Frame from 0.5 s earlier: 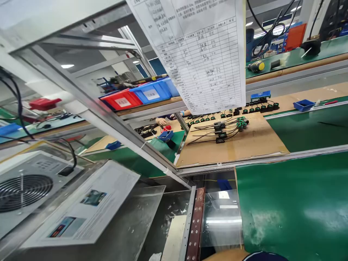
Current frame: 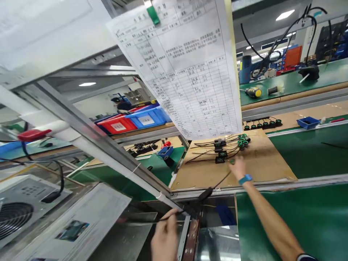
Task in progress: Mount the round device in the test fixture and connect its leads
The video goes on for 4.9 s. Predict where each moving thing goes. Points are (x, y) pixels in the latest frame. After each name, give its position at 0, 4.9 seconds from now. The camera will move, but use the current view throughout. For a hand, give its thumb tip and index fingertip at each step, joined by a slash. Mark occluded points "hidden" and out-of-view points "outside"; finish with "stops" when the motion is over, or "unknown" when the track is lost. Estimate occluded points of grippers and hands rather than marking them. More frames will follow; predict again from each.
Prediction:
right hand: (232, 164)/(234, 161) outside

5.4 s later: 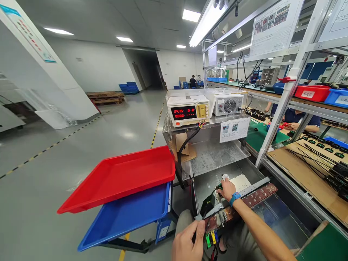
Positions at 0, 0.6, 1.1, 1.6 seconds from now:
left hand: (205, 223)/(203, 239) outside (213, 219)/(213, 219) (206, 233)/(206, 241)
right hand: (219, 191)/(221, 186) (216, 208)/(214, 215) (218, 233)/(217, 247) (213, 254)/(211, 253)

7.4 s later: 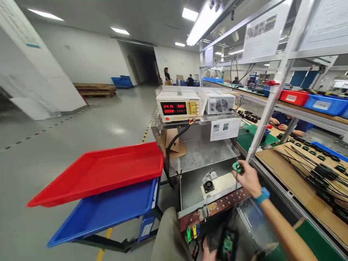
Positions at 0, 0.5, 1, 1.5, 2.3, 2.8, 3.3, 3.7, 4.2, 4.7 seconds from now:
round green device with black cable and driver box: (238, 168) (208, 184) (203, 186) (199, 184) (203, 184) stops
right hand: (233, 172)/(236, 163) (207, 187)/(211, 182) (214, 190)/(209, 180) (184, 210)/(183, 223) (185, 248)/(189, 254) (187, 246)/(186, 251) (188, 249)/(184, 253) (188, 246)/(185, 249) (190, 249)/(185, 254) (188, 240)/(186, 244)

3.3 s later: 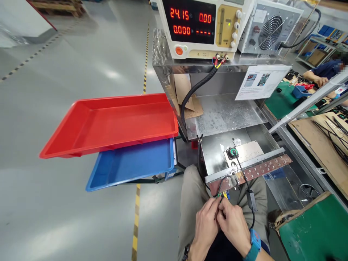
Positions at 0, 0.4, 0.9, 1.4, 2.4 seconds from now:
right hand: (223, 211)/(220, 215) (224, 210)/(221, 213) (225, 213)/(221, 216) (224, 207)/(221, 208) (225, 207)/(220, 206)

